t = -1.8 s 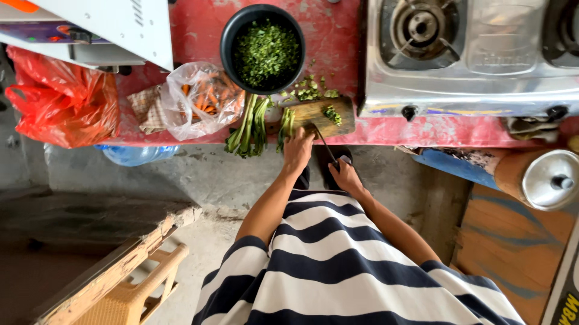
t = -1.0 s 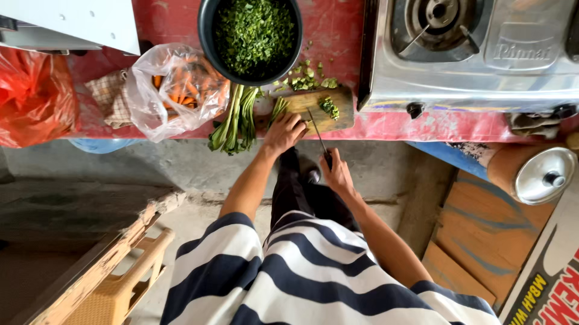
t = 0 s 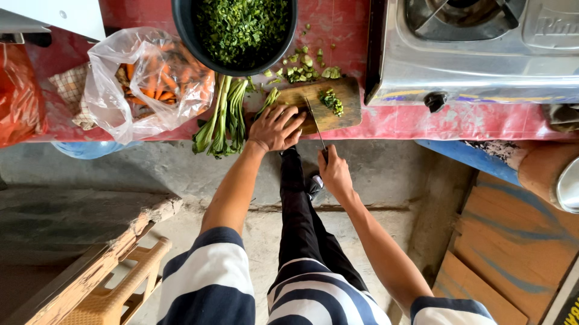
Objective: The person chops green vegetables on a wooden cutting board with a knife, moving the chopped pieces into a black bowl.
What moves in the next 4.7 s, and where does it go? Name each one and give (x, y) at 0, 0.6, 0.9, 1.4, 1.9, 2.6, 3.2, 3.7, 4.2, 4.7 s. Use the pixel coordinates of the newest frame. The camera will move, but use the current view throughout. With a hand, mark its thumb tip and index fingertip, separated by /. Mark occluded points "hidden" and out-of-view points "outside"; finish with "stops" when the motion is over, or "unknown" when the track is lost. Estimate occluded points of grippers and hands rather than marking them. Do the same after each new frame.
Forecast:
black-handled kitchen knife: (318, 132) (316, 128) (319, 134) (316, 126) (313, 123) (314, 130) (313, 131) (328, 132) (334, 146) (348, 134)
left hand: (299, 130)/(303, 115) (298, 131)/(301, 113) (300, 132)/(303, 112) (298, 132)/(301, 114) (298, 131)/(297, 119) (295, 132)/(298, 118) (295, 133)/(298, 119) (295, 130)/(300, 112) (297, 133)/(302, 115) (306, 129)/(314, 110)
right hand: (320, 152)/(327, 154) (318, 150)/(325, 148) (321, 158)/(329, 161) (317, 149)/(325, 152) (315, 146)/(323, 147) (315, 154)/(322, 157) (316, 156)/(321, 160) (325, 154)/(331, 163) (330, 169)/(336, 178) (349, 164)/(352, 171)

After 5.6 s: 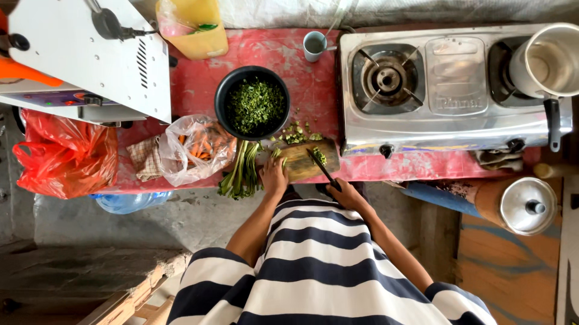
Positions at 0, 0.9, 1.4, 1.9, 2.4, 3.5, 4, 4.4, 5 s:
black-handled kitchen knife: (324, 171) (317, 179) (315, 184) (315, 183) (309, 174) stops
left hand: (287, 169)/(283, 157) (296, 173)/(298, 171) stops
right hand: (329, 189)/(335, 191) (321, 196)/(329, 198) (321, 202)/(328, 201) (321, 202)/(328, 200) (315, 191)/(322, 189) (312, 188)/(319, 186) (312, 187)/(319, 183) (314, 192)/(320, 189) (313, 190)/(319, 188)

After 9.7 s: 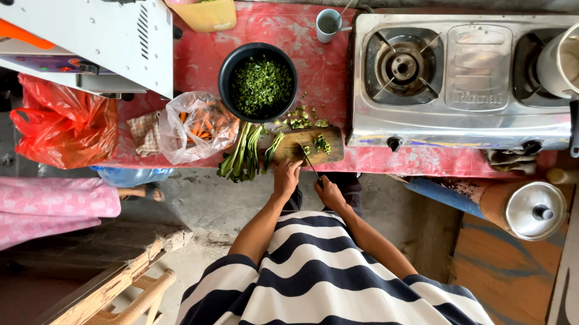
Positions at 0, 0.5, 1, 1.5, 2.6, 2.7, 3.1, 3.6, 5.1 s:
black-handled kitchen knife: (311, 165) (313, 166) (309, 160) (308, 161) (309, 164) (309, 163) (310, 164) (313, 161) (327, 165)
right hand: (314, 182)/(320, 180) (316, 183)/(322, 183) (311, 177)/(318, 176) (310, 179)/(317, 178) (313, 182)/(319, 182) (313, 181)/(319, 182) (313, 181)/(319, 181) (319, 173)/(325, 173) (329, 180)/(336, 182)

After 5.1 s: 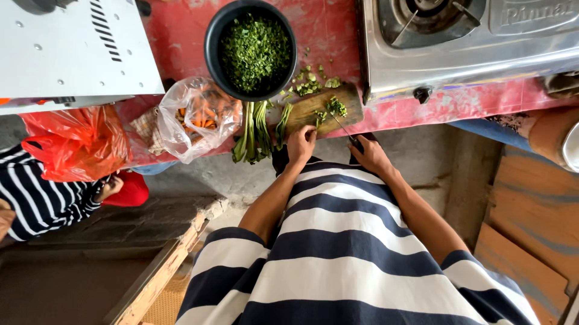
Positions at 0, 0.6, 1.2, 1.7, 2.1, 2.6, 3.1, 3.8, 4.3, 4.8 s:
black-handled kitchen knife: (345, 129) (333, 136) (329, 132) (326, 130) (324, 128) (327, 134) (323, 131) (322, 130) (315, 126) (317, 128)
right hand: (349, 145)/(358, 145) (342, 152)/(349, 154) (336, 145)/(345, 148) (335, 145)/(343, 149) (332, 145)/(341, 147) (334, 148)/(344, 150) (331, 146)/(341, 149) (340, 149)/(331, 142) (326, 141)/(330, 139) (328, 145)/(333, 145)

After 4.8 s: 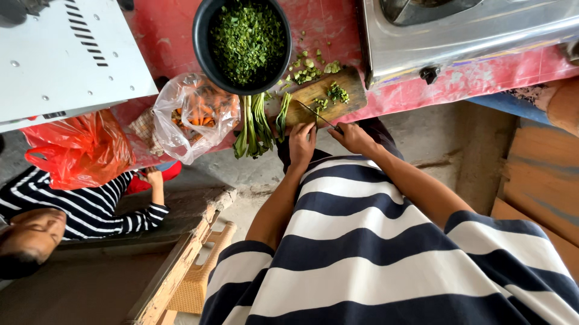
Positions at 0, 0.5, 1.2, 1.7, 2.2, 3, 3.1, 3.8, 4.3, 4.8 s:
black-handled kitchen knife: (319, 116) (321, 118) (323, 117) (323, 116) (323, 116) (332, 117) (330, 116) (324, 113) (328, 117) (329, 119)
right hand: (332, 134)/(337, 133) (332, 133)/(342, 135) (334, 133)/(339, 132) (337, 134)/(337, 131) (335, 132)/(341, 127) (347, 136)/(344, 131) (342, 131)/(351, 130) (335, 128)/(345, 127) (340, 132)/(350, 133) (343, 137)/(343, 133)

